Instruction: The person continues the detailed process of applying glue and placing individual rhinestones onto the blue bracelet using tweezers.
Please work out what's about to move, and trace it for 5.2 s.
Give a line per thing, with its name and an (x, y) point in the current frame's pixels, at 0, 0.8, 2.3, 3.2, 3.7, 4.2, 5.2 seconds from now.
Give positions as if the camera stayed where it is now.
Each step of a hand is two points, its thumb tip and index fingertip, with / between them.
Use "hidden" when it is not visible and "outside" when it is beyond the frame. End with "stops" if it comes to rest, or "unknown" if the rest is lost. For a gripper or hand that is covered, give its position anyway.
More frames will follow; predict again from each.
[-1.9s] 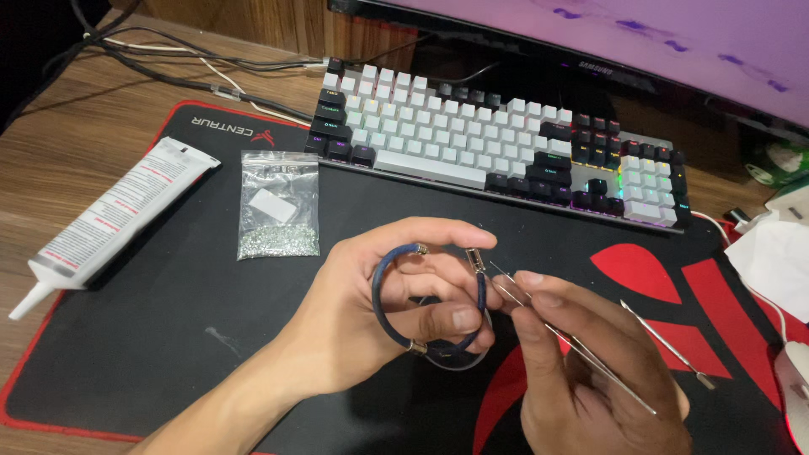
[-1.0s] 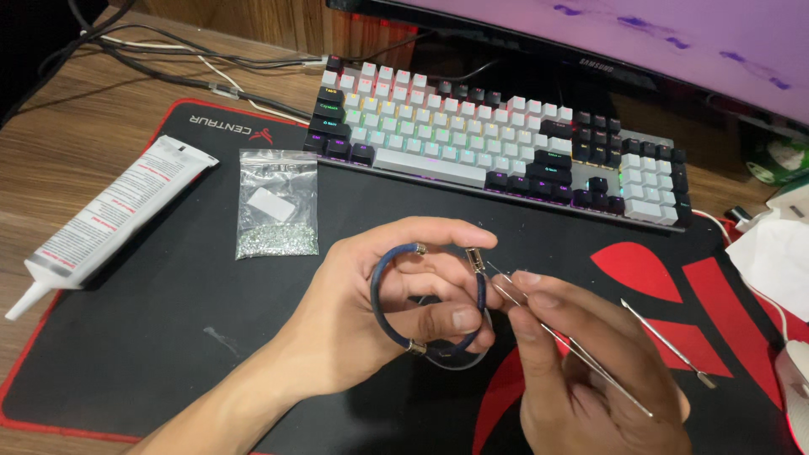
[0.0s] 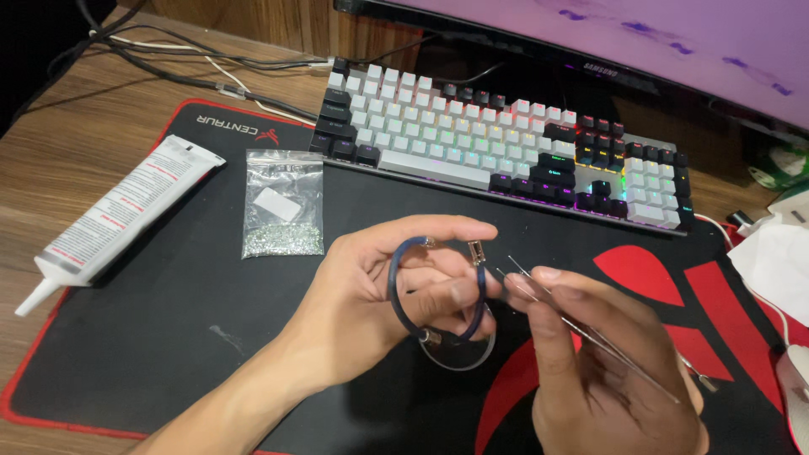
blue cord bracelet with metal clasp: (437, 291) (429, 293) (425, 297) (422, 296) (422, 293) (423, 293) (438, 287)
curved metal tweezers: (588, 332) (574, 335) (556, 336) (557, 335) (558, 336) (562, 336) (597, 304)
left hand: (476, 285)/(494, 238) (472, 278)/(486, 251) (470, 282)/(480, 261) (470, 280)/(478, 265) (469, 277)/(485, 255) (470, 279)/(485, 250) (468, 285)/(468, 226)
right hand: (541, 293)/(552, 288) (524, 296)/(540, 294) (509, 299)/(522, 297) (504, 290)/(517, 289) (506, 291)/(523, 290) (504, 297)/(525, 294) (555, 284)/(567, 276)

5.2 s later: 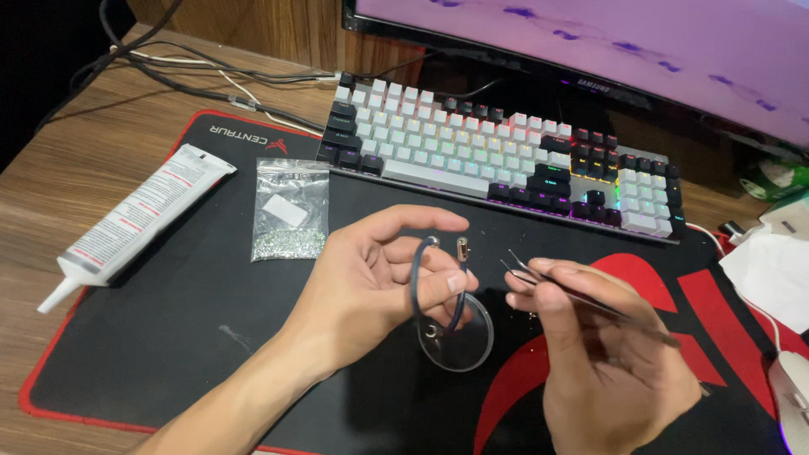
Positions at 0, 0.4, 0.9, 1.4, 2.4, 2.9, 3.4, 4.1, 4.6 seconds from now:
blue cord bracelet with metal clasp: (439, 287) (500, 286) (520, 296) (440, 292) (431, 296) stops
curved metal tweezers: (588, 303) (600, 289) (602, 291) (585, 319) (567, 337) stops
left hand: (467, 285)/(467, 230) (464, 282)/(464, 230) (466, 288)/(466, 232) (470, 289)/(474, 235) (477, 307)/(482, 266) stops
right hand: (549, 284)/(560, 277) (563, 273)/(566, 265) (555, 272)/(567, 258) (536, 298)/(547, 290) (513, 308)/(527, 299) (513, 305)/(530, 299) stops

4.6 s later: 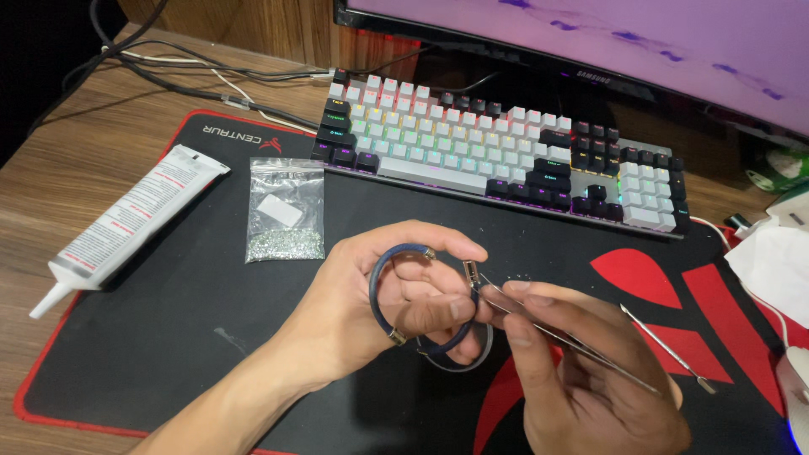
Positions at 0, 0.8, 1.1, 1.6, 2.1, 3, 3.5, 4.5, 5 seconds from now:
left hand: (468, 308)/(479, 263) (470, 294)/(476, 269) stops

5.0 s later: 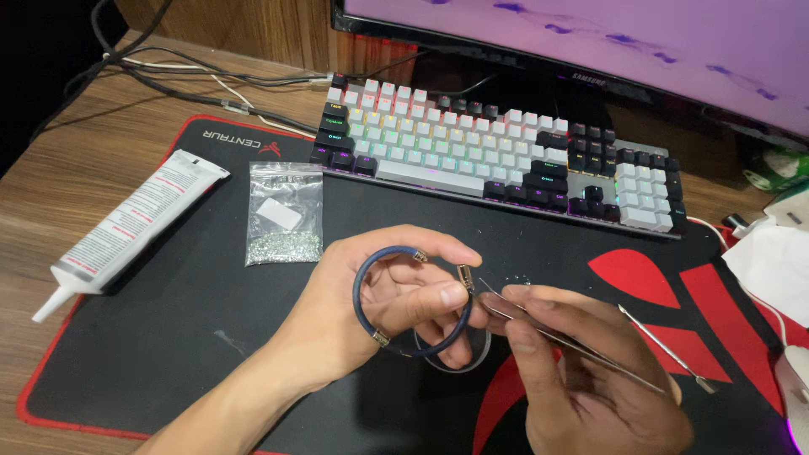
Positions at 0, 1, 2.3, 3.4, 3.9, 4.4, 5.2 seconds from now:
blue cord bracelet with metal clasp: (413, 301) (430, 291) (514, 257) (592, 262) (592, 281) (596, 290) (570, 293)
curved metal tweezers: (569, 341) (605, 326) (655, 256) hidden (689, 270) (698, 274) hidden
left hand: (466, 292)/(476, 268) (461, 288)/(466, 247) (480, 238)/(495, 199) (553, 251)/(551, 185) (564, 283)/(573, 197) (571, 304)/(583, 234) (539, 254)/(545, 216)
right hand: (514, 315)/(527, 306) (559, 299)/(566, 293) (648, 243)/(606, 253) (648, 235)/(637, 218) (633, 242)/(612, 231) (634, 252)/(609, 237) (594, 315)/(608, 294)

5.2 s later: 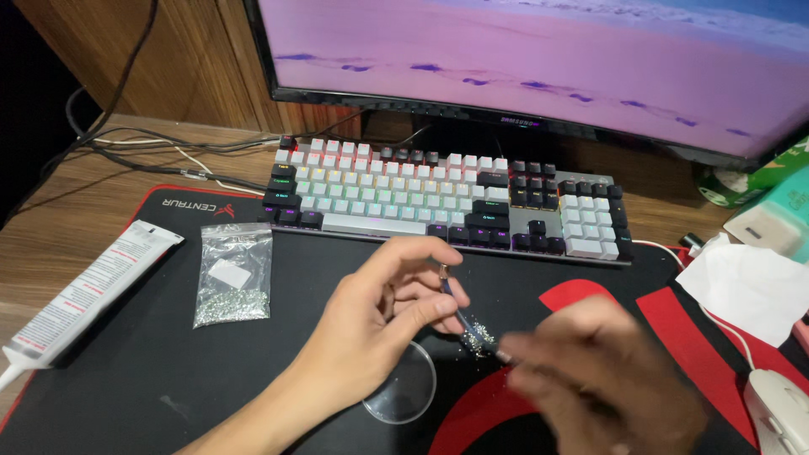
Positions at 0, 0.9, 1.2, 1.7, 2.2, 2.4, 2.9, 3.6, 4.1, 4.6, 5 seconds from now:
blue cord bracelet with metal clasp: (480, 339) (453, 351) (452, 354) (454, 356) (457, 361) (440, 363) (406, 347) (403, 344) (388, 340) (373, 352) (367, 362)
curved metal tweezers: hidden hidden hidden hidden hidden hidden hidden (609, 324) (628, 325) (618, 326) (616, 332)
left hand: (452, 302)/(456, 265) (452, 300)/(438, 263) (454, 301)/(451, 262) (457, 306)/(450, 276) (471, 325)/(456, 262) (474, 328)/(455, 265) (464, 350)/(465, 270) (450, 376)/(479, 285) (428, 350)/(432, 286) (412, 368)/(408, 310) (402, 380)/(405, 313)
right hand: (507, 359)/(512, 338) (431, 414)/(434, 358) (424, 416)/(431, 364) (423, 415)/(428, 364) (388, 436)/(373, 428) (370, 433)/(364, 422) outside (629, 302)/(561, 267) (680, 314)/(580, 275) (664, 312)/(560, 276) (666, 320)/(557, 286)

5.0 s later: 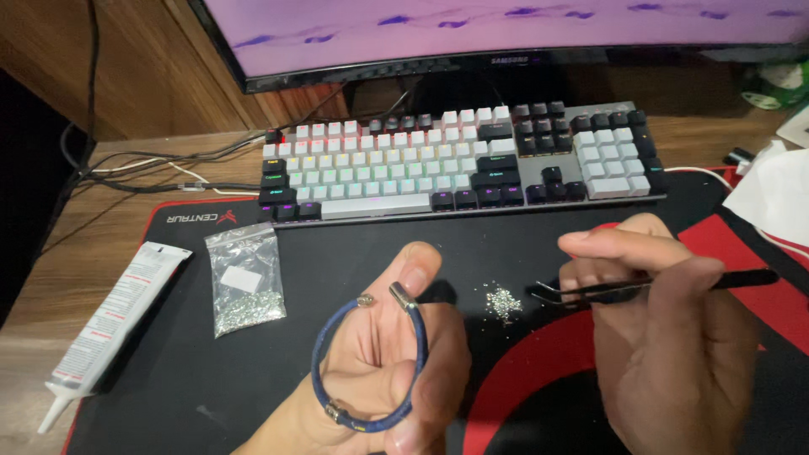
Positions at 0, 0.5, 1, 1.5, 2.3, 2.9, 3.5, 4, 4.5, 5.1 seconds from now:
blue cord bracelet with metal clasp: (369, 361) (391, 355) (406, 280) (420, 293) (426, 330) stops
curved metal tweezers: (650, 287) (610, 297) (617, 258) (610, 269) (638, 317) (628, 329) (628, 329) (627, 330) (627, 334) (637, 340)
left hand: (405, 378)/(407, 300) (444, 374)/(438, 305) (461, 281)/(452, 268) (471, 302)/(453, 249) (459, 342)/(494, 279) (455, 349)/(497, 279) (459, 349)/(496, 281) (463, 350)/(496, 283) stops
right hand: (710, 265)/(576, 243) (607, 311)/(573, 269) (579, 250)/(553, 232) (572, 260)/(548, 245) (599, 304)/(546, 301) (586, 322)/(545, 321) (582, 316)/(537, 315) (589, 318)/(542, 321) (585, 327)/(538, 322) (593, 327)/(543, 322)

